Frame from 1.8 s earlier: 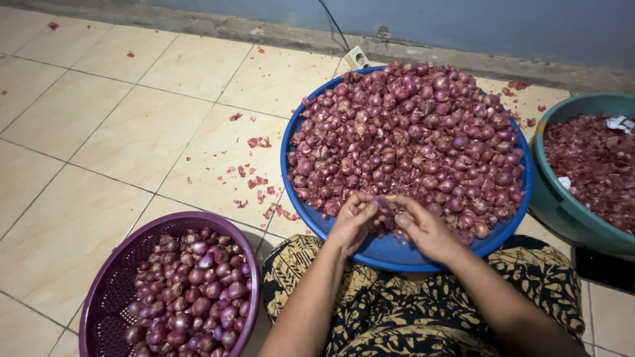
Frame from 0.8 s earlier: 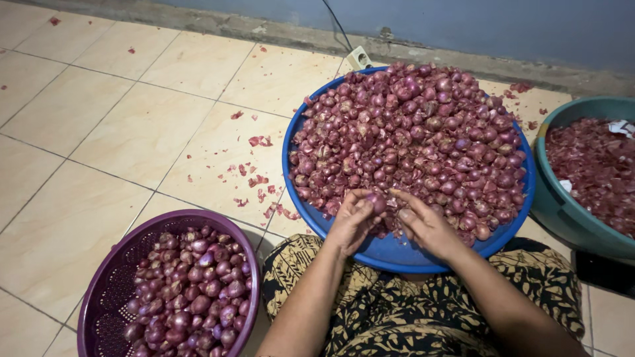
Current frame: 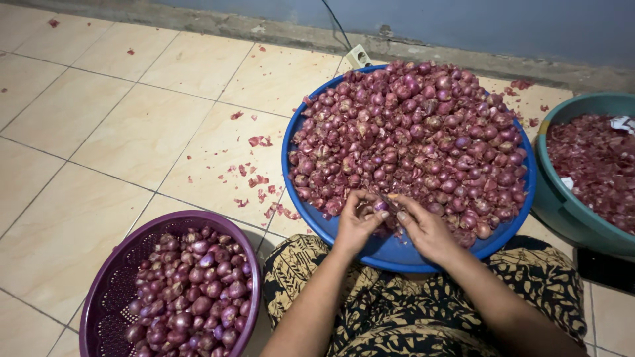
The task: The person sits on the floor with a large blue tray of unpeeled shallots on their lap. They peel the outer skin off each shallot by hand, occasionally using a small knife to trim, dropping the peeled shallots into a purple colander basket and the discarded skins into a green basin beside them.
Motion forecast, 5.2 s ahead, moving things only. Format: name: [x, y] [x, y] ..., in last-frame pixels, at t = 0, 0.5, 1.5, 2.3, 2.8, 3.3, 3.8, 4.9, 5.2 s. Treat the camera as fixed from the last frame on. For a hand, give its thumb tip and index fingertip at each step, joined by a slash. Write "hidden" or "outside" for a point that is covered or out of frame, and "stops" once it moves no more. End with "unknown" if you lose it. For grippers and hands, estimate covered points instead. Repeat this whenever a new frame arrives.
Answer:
small knife with green handle: [390, 202] [397, 195] [409, 182] [408, 204] [382, 206] [386, 203] stops
small pale shallot: hidden hidden [392, 179] [385, 201] [375, 204] [378, 206] [380, 207] [394, 218] [377, 204]
left hand: [385, 214]/[372, 199] [397, 226]/[385, 214] [374, 202]/[375, 194] [373, 206]/[372, 195] [376, 209]/[370, 199] [378, 212]/[371, 202] [378, 211]/[373, 203] [391, 222]/[387, 212] [373, 208]/[367, 201]
right hand: [400, 216]/[394, 196] [400, 213]/[397, 207] [387, 189]/[389, 172] [395, 209]/[397, 191] [391, 217]/[385, 198] [394, 214]/[386, 199] [403, 208]/[396, 196] [396, 211]/[388, 205] [393, 220]/[387, 201]

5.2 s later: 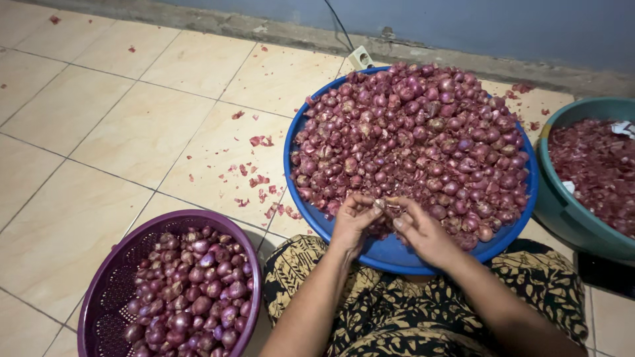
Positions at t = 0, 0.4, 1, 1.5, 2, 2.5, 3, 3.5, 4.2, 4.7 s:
small knife with green handle: [391, 206] [390, 205] [390, 206] [389, 206] [405, 199] [387, 211] [404, 201] [402, 208] [391, 211] [393, 207]
small red shallot: hidden hidden hidden hidden hidden hidden [394, 193] [388, 214] stops
left hand: [376, 209]/[369, 202] [374, 207]/[373, 197] [375, 206]/[376, 199] [374, 207]/[373, 201] [376, 210]/[377, 203] [239, 242]/[233, 239] [391, 216]/[383, 201] [384, 215]/[383, 209] [380, 214]/[377, 208] [385, 219]/[382, 209]
right hand: [395, 222]/[389, 202] [401, 216]/[390, 202] [397, 217]/[388, 200] [393, 220]/[387, 199] [405, 201]/[406, 190] [391, 228]/[397, 210] [391, 202]/[390, 197] [393, 206]/[391, 209] [397, 219]/[391, 208] [400, 209]/[392, 203]

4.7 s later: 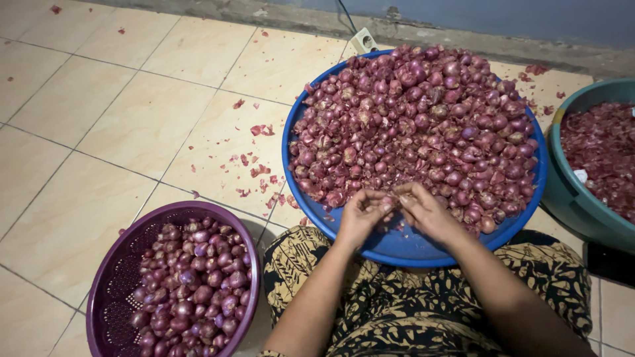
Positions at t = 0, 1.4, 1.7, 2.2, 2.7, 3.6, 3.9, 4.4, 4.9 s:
small knife with green handle: [396, 196] [391, 202] [394, 199] [402, 204] [393, 202] [396, 191] [397, 190] [383, 196] [391, 196]
small red shallot: [387, 203] [385, 207] [384, 206] [385, 202] [386, 206] [381, 191] [382, 194] [380, 201] [391, 206]
left hand: [388, 208]/[384, 198] [384, 208]/[380, 194] [384, 208]/[378, 193] [381, 207]/[378, 193] [384, 205]/[378, 197] [377, 195]/[375, 189] [379, 199]/[377, 190] [381, 201]/[373, 192] [390, 209]/[386, 201]
right hand: [402, 198]/[395, 192] [399, 212]/[391, 196] [402, 208]/[393, 199] [393, 208]/[393, 201] [395, 211]/[390, 199] [384, 194]/[385, 181] [387, 194]/[385, 189] [392, 206]/[390, 192] [397, 200]/[391, 195]

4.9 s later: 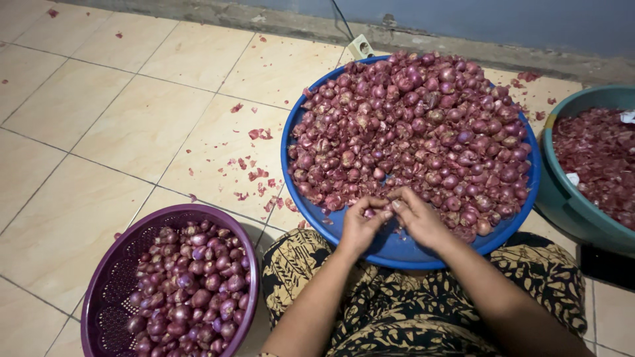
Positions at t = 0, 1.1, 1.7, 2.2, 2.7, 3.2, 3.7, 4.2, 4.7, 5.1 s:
small knife with green handle: [389, 199] [412, 186] [419, 187] [420, 186] [408, 195] [399, 193] [381, 202] [393, 194] stops
small red shallot: [389, 209] [312, 209] hidden hidden hidden hidden hidden hidden hidden hidden
purple shallot: hidden hidden hidden hidden [360, 188] [385, 205] [380, 209] [381, 202] stops
left hand: [388, 212]/[384, 204] [316, 211]/[313, 200] [391, 227]/[379, 192] [352, 198]/[353, 191] [369, 191]/[367, 184] [383, 210]/[383, 198] [380, 209]/[376, 203] [379, 205]/[378, 197] [371, 200]/[373, 194] [372, 202]/[375, 196]
right hand: [395, 203]/[389, 198] [412, 195]/[412, 182] [411, 193]/[408, 182] [412, 197]/[405, 186] [395, 207]/[393, 191] [397, 202]/[393, 190] [395, 216]/[393, 202] [399, 203]/[396, 193] [398, 209]/[390, 196] [398, 206]/[389, 197]

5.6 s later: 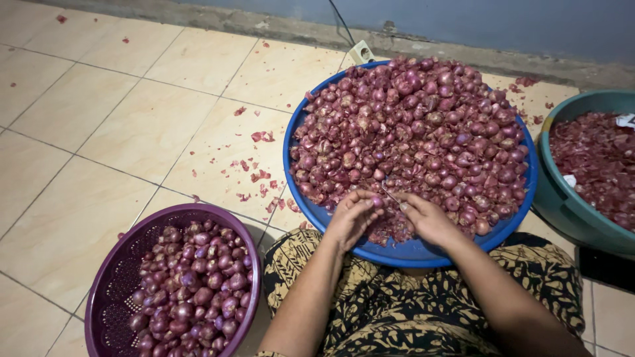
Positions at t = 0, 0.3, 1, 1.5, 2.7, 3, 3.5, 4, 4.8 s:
small knife with green handle: [391, 194] [397, 191] [397, 177] [394, 190] [381, 198] [389, 190] [385, 197] stops
left hand: [371, 201]/[374, 196] [366, 198]/[367, 193] [356, 191]/[356, 191] [386, 206]/[380, 194] [380, 205]/[375, 200] [375, 204]/[373, 194] stops
right hand: [401, 207]/[392, 193] [404, 200]/[396, 187] [406, 191]/[405, 182] [382, 198]/[383, 186] [389, 207]/[387, 199] [400, 202]/[391, 195] [396, 207]/[386, 193] [397, 215]/[387, 198] [399, 209]/[389, 193]

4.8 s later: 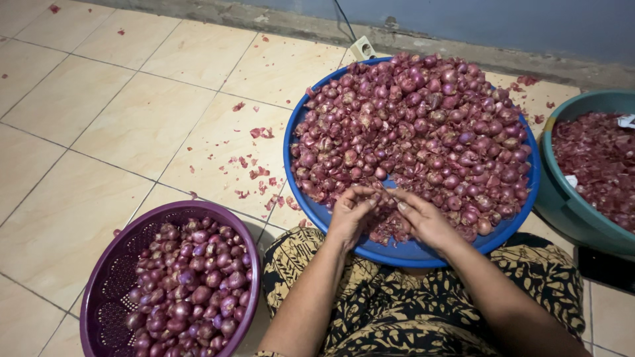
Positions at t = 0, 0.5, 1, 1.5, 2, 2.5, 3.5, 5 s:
small knife with green handle: [388, 195] [388, 196] [389, 193] [394, 180] [387, 186] [393, 190] [380, 195] [381, 198]
left hand: [372, 199]/[370, 191] [375, 203]/[369, 191] [375, 203]/[370, 190] [356, 191]/[356, 190] [371, 196]/[373, 188] [373, 198]/[373, 193] [376, 202]/[371, 196] [378, 205]/[370, 194]
right hand: [399, 207]/[390, 191] [402, 210]/[392, 193] [402, 204]/[393, 190] [397, 193]/[396, 191] [382, 203]/[384, 194] [385, 191]/[385, 180] [391, 205]/[389, 194] [392, 214]/[384, 196]

